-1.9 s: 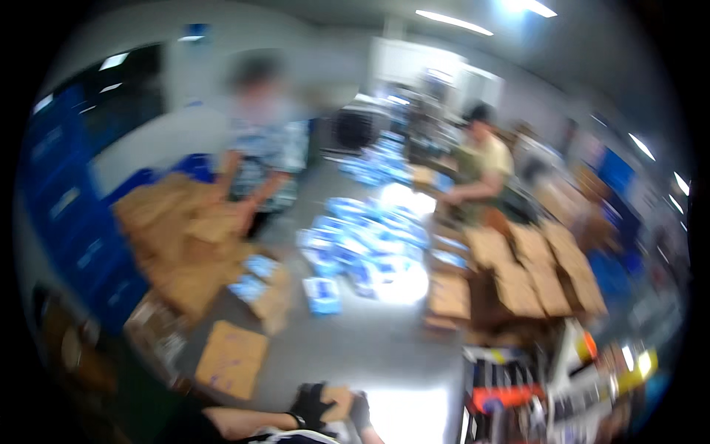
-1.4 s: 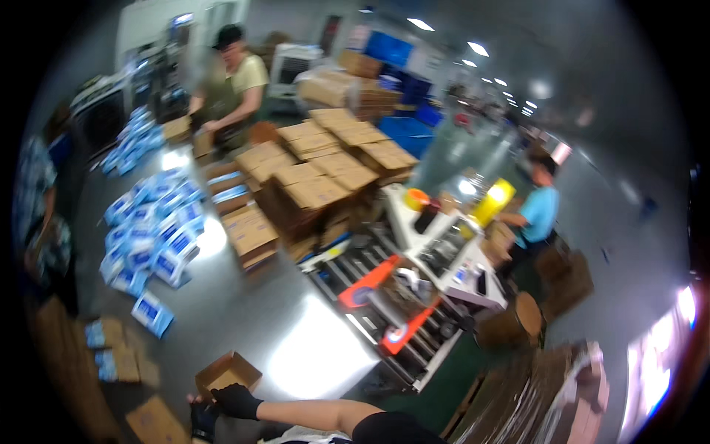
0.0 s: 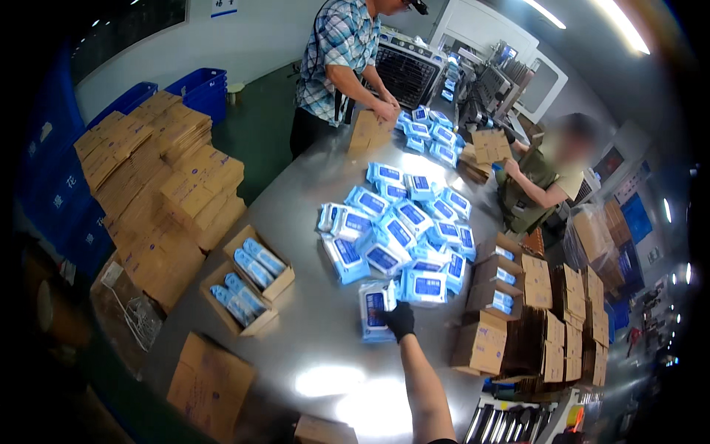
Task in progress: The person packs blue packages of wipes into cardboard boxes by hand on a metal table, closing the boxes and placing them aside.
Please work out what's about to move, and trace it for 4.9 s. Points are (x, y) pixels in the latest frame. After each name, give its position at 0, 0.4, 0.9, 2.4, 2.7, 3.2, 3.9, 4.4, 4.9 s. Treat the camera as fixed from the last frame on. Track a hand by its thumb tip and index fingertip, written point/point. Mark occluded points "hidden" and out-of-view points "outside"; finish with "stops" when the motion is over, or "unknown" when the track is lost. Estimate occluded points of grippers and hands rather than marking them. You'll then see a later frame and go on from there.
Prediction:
small brown cardboard box: (325, 432) outside outside outside hidden hidden hidden hidden hidden
small brown cardboard box: (211, 388) (211, 388) (211, 388) (210, 388) (219, 379) (308, 429) (348, 437) (366, 441) outside
pair of blue wipes packs: (377, 310) outside outside hidden hidden hidden hidden hidden hidden
left hand: (300, 405)/(299, 399) (333, 428)/(334, 422) outside/(345, 443) (221, 399)/(211, 385) (202, 377)/(189, 362) (302, 433)/(300, 416) (317, 413)/(334, 402) (318, 395)/(323, 382) outside/(368, 430)
right hand: (375, 317)/(392, 311) outside outside outside (267, 427)/(262, 420) (311, 432)/(314, 419) (347, 426)/(347, 403) (393, 443)/(406, 433) (386, 430)/(382, 426)

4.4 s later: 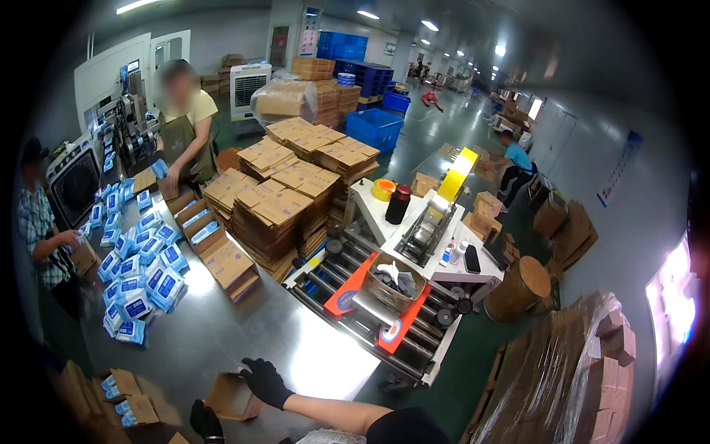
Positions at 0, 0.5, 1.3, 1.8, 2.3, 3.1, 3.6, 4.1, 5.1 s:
small brown cardboard box: (233, 396) (245, 396) (235, 421) (227, 402) (224, 396) (270, 402) (269, 389) (263, 401) hidden
pair of blue wipes packs: (166, 287) (166, 287) (166, 287) (166, 287) (176, 310) (259, 399) (268, 390) hidden hidden
left hand: (206, 407)/(194, 397) (260, 416)/(240, 389) (238, 428)/(226, 426) (238, 431)/(233, 427) (228, 414)/(227, 412) (267, 420)/(272, 403) (258, 402)/(255, 400) (265, 402)/(249, 399) outside
right hand: (248, 378)/(246, 364) (249, 376)/(252, 376) (240, 438)/(240, 434) (167, 273)/(157, 260) (190, 313)/(183, 301) (286, 404)/(271, 390) (294, 401)/(306, 392) (255, 404)/(251, 398) outside

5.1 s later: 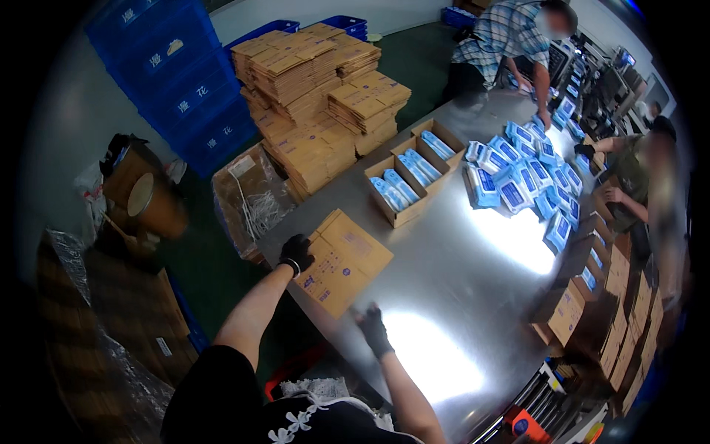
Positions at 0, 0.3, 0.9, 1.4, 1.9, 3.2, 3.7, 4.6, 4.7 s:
small brown cardboard box: (341, 262) (365, 283) (435, 347) (452, 357) (452, 331) (428, 317) (441, 351) (453, 372) (453, 369)
pair of blue wipes packs: (514, 194) (514, 194) (514, 194) (514, 194) (514, 194) (509, 201) (468, 346) (448, 366) (445, 363)
left hand: (313, 259)/(308, 242) (346, 284)/(349, 264) (403, 331)/(415, 319) (454, 364)/(468, 342) (430, 333)/(437, 313) (403, 312)/(403, 304) (444, 335)/(443, 325) (443, 371)/(442, 364) (440, 370)/(443, 354)
right hand: (354, 319)/(368, 308) (370, 306)/(373, 307) (444, 356)/(468, 346) (470, 356)/(472, 354) (427, 338)/(431, 336) (511, 199)/(514, 195) (455, 368)/(476, 345) (431, 388)/(446, 374) (437, 375)/(449, 368)

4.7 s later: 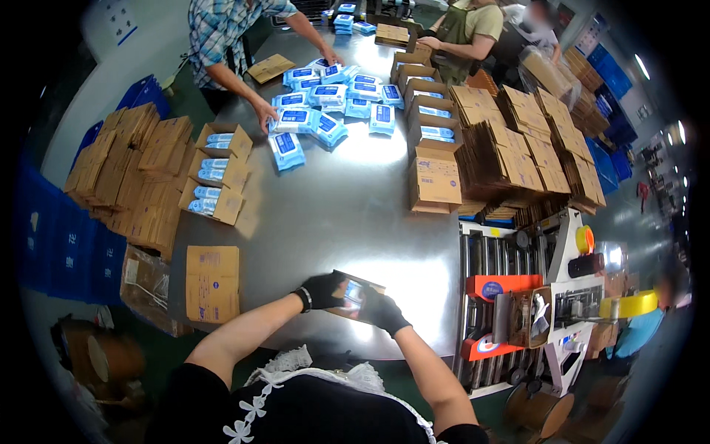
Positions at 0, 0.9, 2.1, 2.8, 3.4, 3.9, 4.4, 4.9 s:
small brown cardboard box: (355, 296) (440, 311) (468, 320) hidden hidden hidden hidden hidden
small brown cardboard box: (212, 284) (212, 284) (213, 283) (219, 281) (324, 311) (358, 307) (349, 303) (301, 299)
left hand: (349, 305)/(345, 290) (401, 343)/(412, 318) (203, 296)/(189, 289) (222, 297)/(201, 288) (338, 330)/(339, 300) (324, 300)/(327, 292) (349, 326)/(354, 298) (286, 298)/(291, 301)
right hand: (355, 311)/(361, 297) (436, 327)/(436, 310) (449, 331)/(467, 318) (242, 297)/(251, 286) (323, 313)/(338, 291) (396, 306)/(405, 291) (376, 285)/(367, 287) (275, 317)/(285, 304)

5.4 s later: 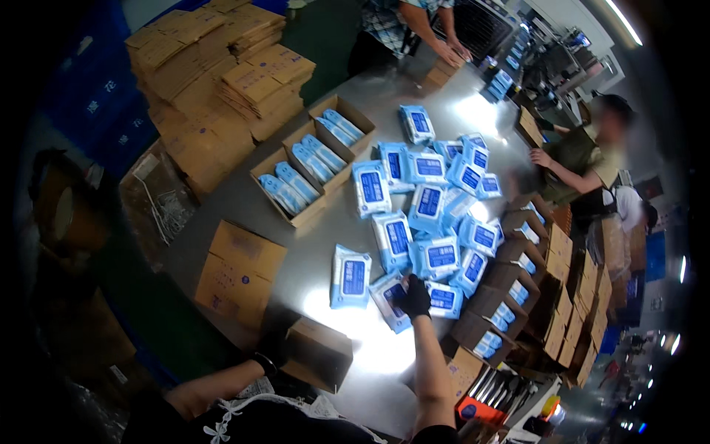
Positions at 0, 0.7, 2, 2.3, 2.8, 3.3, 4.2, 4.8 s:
small brown cardboard box: (317, 354) (330, 361) (348, 386) (355, 379) (390, 413) (451, 428) hidden hidden
open cardboard box of wipes: (461, 372) (461, 372) (461, 372) (461, 372) (461, 372) (456, 379) (394, 407) (393, 406)
blue wipes pack: (394, 300) (347, 279) (344, 389) (349, 376) hidden hidden hidden hidden
blue wipes pack: (351, 277) (338, 289) (352, 376) (355, 366) hidden hidden hidden hidden
left hand: (289, 341)/(291, 327) (310, 340)/(314, 321) (331, 358)/(327, 353) (341, 380)/(342, 358) (363, 406)/(371, 395) (444, 376)/(458, 360) (367, 401)/(364, 393) (365, 385)/(362, 355)
right hand: (389, 298)/(407, 277) (349, 278)/(350, 270) (352, 403)/(355, 402) (340, 384)/(350, 369) (364, 415)/(383, 403) (431, 412)/(447, 406) (397, 401)/(413, 393) (394, 411)/(403, 401)

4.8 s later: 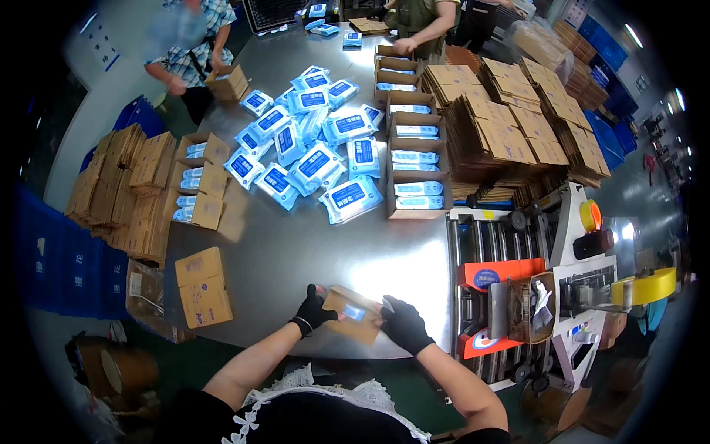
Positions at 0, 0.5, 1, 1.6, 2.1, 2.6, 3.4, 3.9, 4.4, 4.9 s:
open cardboard box of wipes: (354, 314) (402, 316) (469, 315) hidden hidden hidden hidden hidden hidden hidden
small brown cardboard box: (203, 287) (203, 287) (202, 285) (228, 282) (316, 296) (306, 290) (309, 292) (304, 292) (307, 281) (280, 289)
left hand: (341, 314)/(323, 289) (374, 320)/(373, 297) (221, 304)/(208, 300) (216, 297)/(207, 288) (308, 302)/(304, 277) (296, 287)/(297, 259) (289, 287)/(290, 256) (316, 274)/(318, 267) (303, 305)/(300, 272) (270, 288)/(268, 283)
right hand: (376, 323)/(380, 307) (370, 322)/(387, 300) (381, 316)/(389, 301) (248, 302)/(259, 300) (300, 292)/(311, 283) (283, 274)/(298, 264) (301, 279)/(312, 263) (328, 294)/(331, 291) (348, 279)/(339, 281) (261, 309)/(269, 302)

